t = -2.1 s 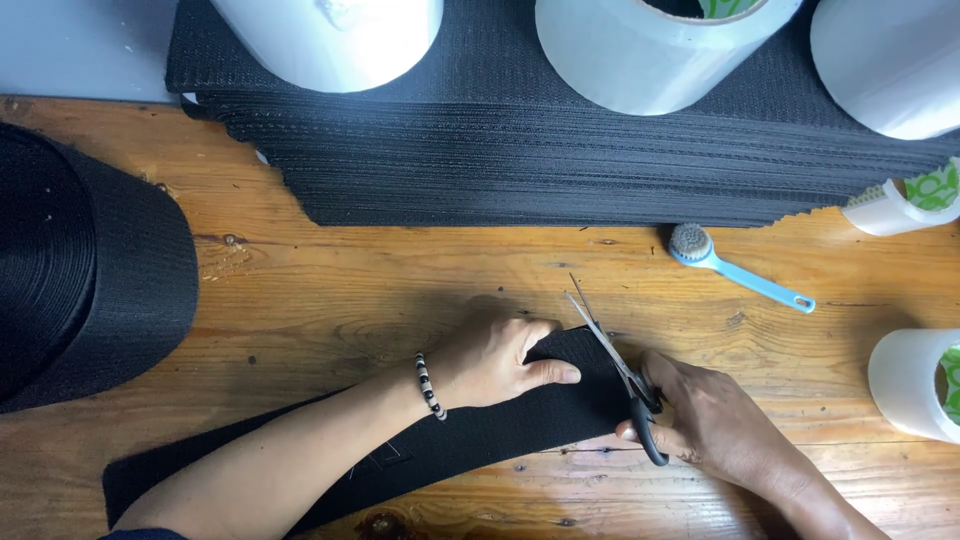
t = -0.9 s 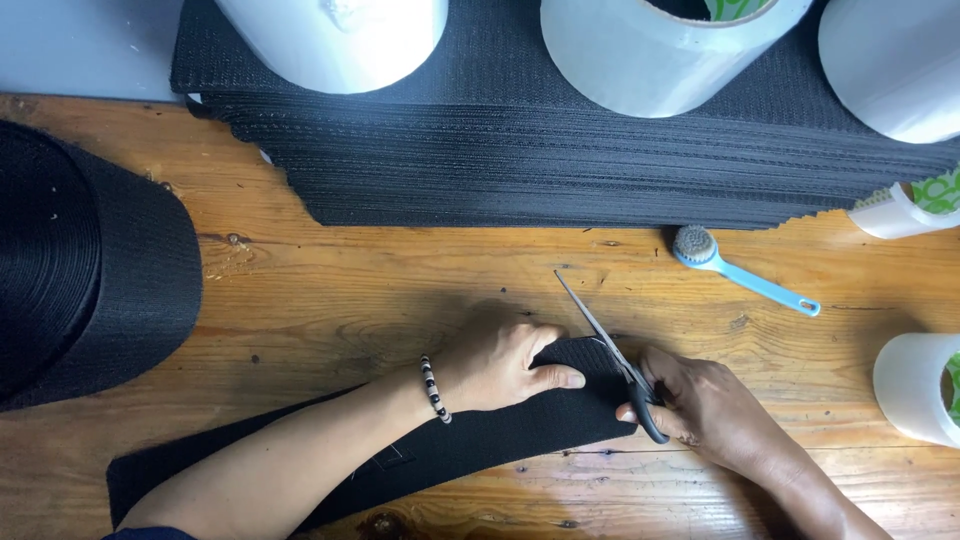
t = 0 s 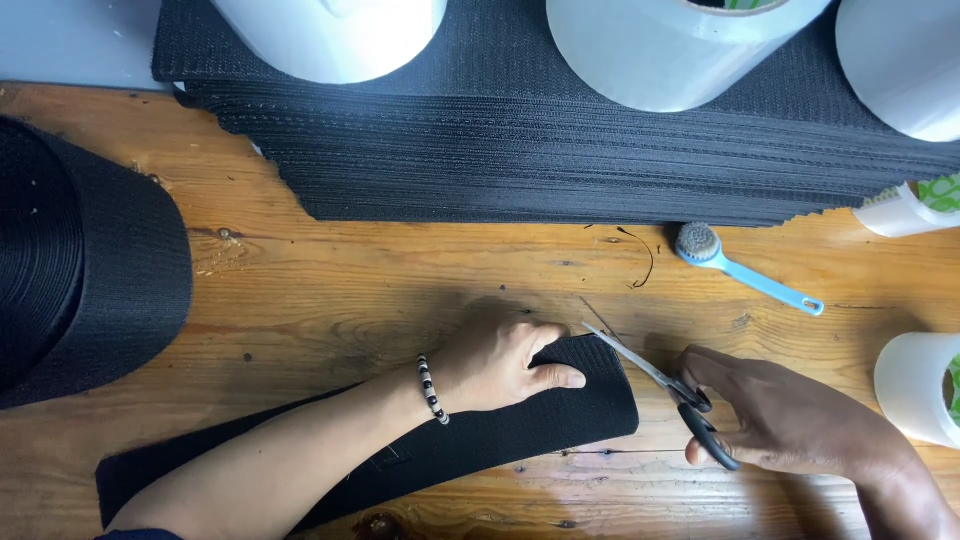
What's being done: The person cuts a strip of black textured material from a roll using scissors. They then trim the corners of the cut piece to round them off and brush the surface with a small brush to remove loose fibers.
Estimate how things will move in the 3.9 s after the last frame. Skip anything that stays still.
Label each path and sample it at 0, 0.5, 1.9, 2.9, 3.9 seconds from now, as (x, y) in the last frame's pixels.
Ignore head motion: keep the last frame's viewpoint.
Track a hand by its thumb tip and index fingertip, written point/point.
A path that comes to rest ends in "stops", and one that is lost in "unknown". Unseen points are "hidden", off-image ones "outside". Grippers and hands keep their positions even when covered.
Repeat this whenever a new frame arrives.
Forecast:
black-handled scissors: (663, 381) (649, 371) (647, 357) stops
left hand: (582, 380)/(527, 363) (585, 381)/(559, 356) (582, 380)/(581, 339) (582, 380)/(554, 356) (583, 378)/(547, 358)
right hand: (679, 453)/(704, 415) (667, 448)/(694, 404) (666, 431)/(693, 390) (674, 435)/(697, 394) (667, 431)/(694, 387)

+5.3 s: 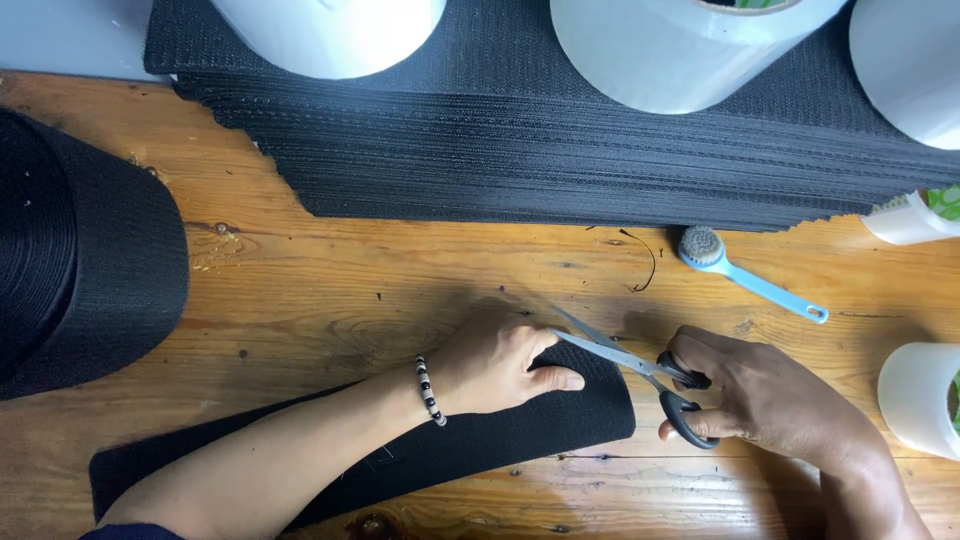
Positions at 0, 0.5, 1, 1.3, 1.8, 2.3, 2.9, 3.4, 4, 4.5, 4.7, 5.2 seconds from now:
black-handled scissors: (646, 368) (677, 344) (654, 375) (647, 375) stops
right hand: (664, 436)/(691, 394) (685, 414)/(700, 376) (674, 449)/(695, 408) (668, 450)/(690, 403) (659, 453)/(688, 406) (661, 451)/(683, 399) (661, 448)/(679, 391) (660, 451)/(679, 395) (661, 447)/(690, 400) (664, 451)/(697, 400) (662, 449)/(696, 398) (663, 435)/(698, 400)

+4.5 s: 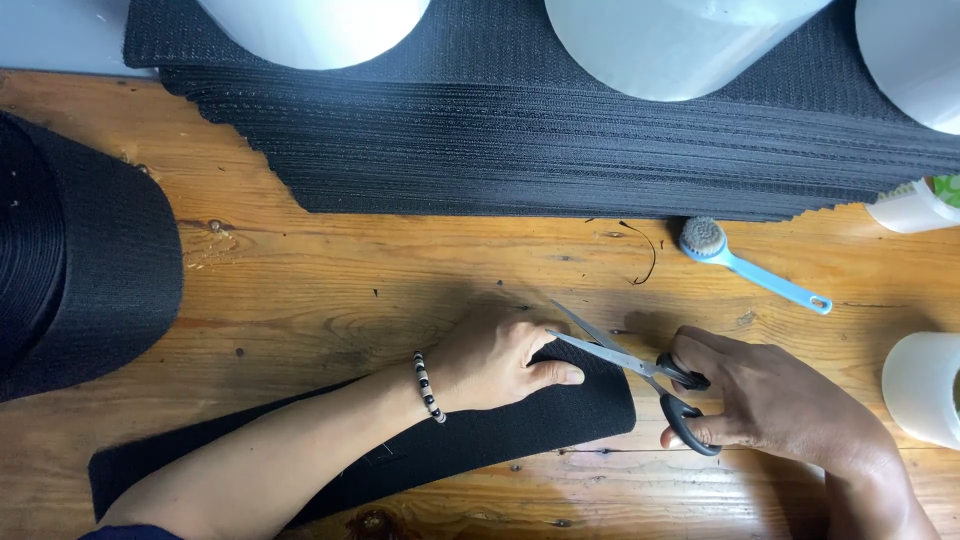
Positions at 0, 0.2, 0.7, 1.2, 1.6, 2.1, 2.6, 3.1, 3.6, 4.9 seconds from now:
black-handled scissors: (646, 369) (646, 366) (647, 365) (643, 364) (646, 364) (664, 348) (653, 366) stops
left hand: (582, 374)/(542, 360) (581, 375)/(534, 361) (581, 374)/(531, 362) (580, 374)/(568, 350) (579, 374)/(574, 346) (580, 375)/(552, 353) (579, 375)/(549, 354) (579, 374)/(532, 361) (581, 374)/(538, 360) (579, 374)/(542, 360)
right hand: (666, 446)/(698, 394) (663, 444)/(698, 392) (665, 430)/(699, 395) (658, 440)/(692, 387) (664, 431)/(700, 386) (671, 406)/(693, 377) (676, 439)/(697, 393) stops

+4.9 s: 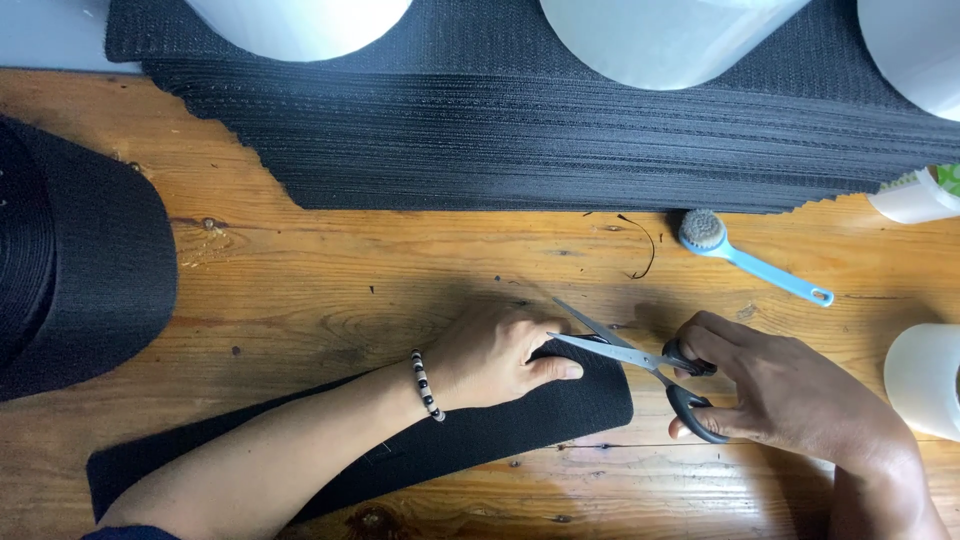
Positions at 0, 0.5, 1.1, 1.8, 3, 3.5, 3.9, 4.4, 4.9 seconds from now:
left hand: (578, 370)/(540, 357) (576, 369)/(547, 353) (576, 368)/(549, 353) (577, 368)/(568, 348) (577, 368)/(587, 349) (579, 366)/(586, 351) stops
right hand: (673, 432)/(687, 378) (672, 432)/(688, 381) (673, 433)/(689, 380) (675, 433)/(688, 379) (675, 429)/(687, 382) (671, 439)/(699, 390) stops

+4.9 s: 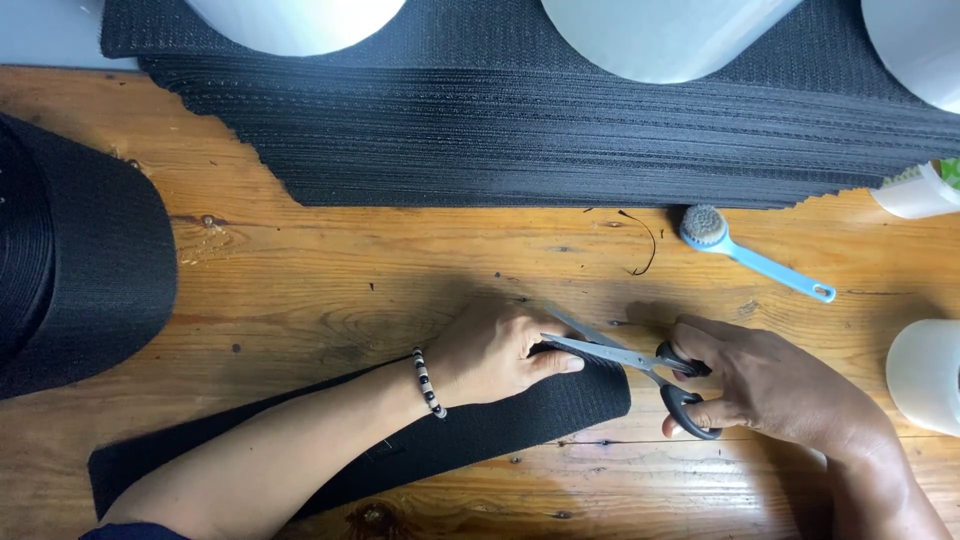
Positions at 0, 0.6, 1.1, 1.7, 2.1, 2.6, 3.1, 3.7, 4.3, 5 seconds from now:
black textured strip: (384, 442) (385, 444) (385, 443) (385, 445) (384, 444) (385, 444) (385, 437) (380, 440) (365, 441) (374, 437)
black-handled scissors: (643, 361) (640, 359) (644, 359) (643, 360) (643, 358) (666, 344) (673, 313) (661, 346) (669, 331) (660, 329)
left hand: (578, 362)/(579, 352) (577, 363)/(582, 350) (575, 362)/(568, 353) (571, 361)/(578, 347) (573, 363)/(566, 350) (578, 363)/(575, 345) (580, 363)/(569, 347) (583, 367)/(567, 353) (555, 339)/(511, 342) (560, 327)/(529, 325)
right hand: (673, 434)/(699, 383) (666, 433)/(688, 383) (667, 430)/(698, 382) (662, 427)/(695, 379) (666, 417)/(697, 376) (688, 416)/(706, 369) (696, 367)/(698, 365) (678, 421)/(700, 385) (691, 411)/(707, 385) (686, 393)/(685, 385)

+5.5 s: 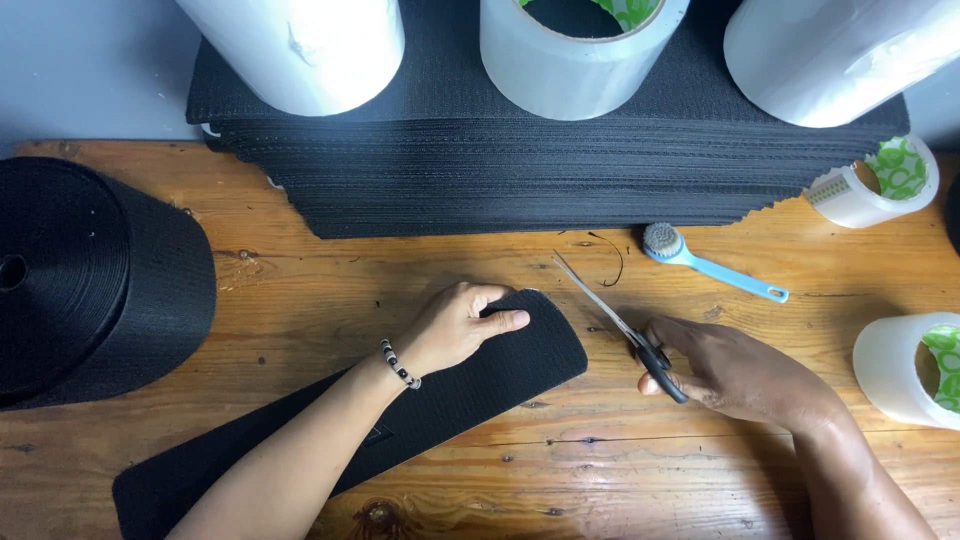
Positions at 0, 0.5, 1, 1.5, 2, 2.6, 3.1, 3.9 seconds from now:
black textured strip: (375, 426) (374, 432) (372, 434) (371, 434) (502, 356) (462, 395) (458, 412) (466, 413)
black-handled scissors: (630, 333) (670, 279) (667, 281) (680, 289) (680, 289) (680, 289) (677, 280) (681, 273)
small blue brush: (705, 266) (704, 259) (742, 274) (742, 274) (742, 274) (742, 274) (719, 265) (695, 280)
left hand: (530, 319)/(524, 322) (532, 321)/(484, 325) (531, 322)/(505, 324) (536, 334)/(531, 292) (452, 373)/(439, 308) (458, 407)/(456, 322) (469, 432)/(478, 357) (472, 431)/(486, 354)
right hand: (653, 385)/(651, 383) (691, 324)/(718, 292) (652, 311)/(651, 277) (550, 330)/(565, 331) (712, 268)/(731, 285) (674, 389)/(705, 396) (722, 270)/(729, 235) (696, 275)/(718, 255)

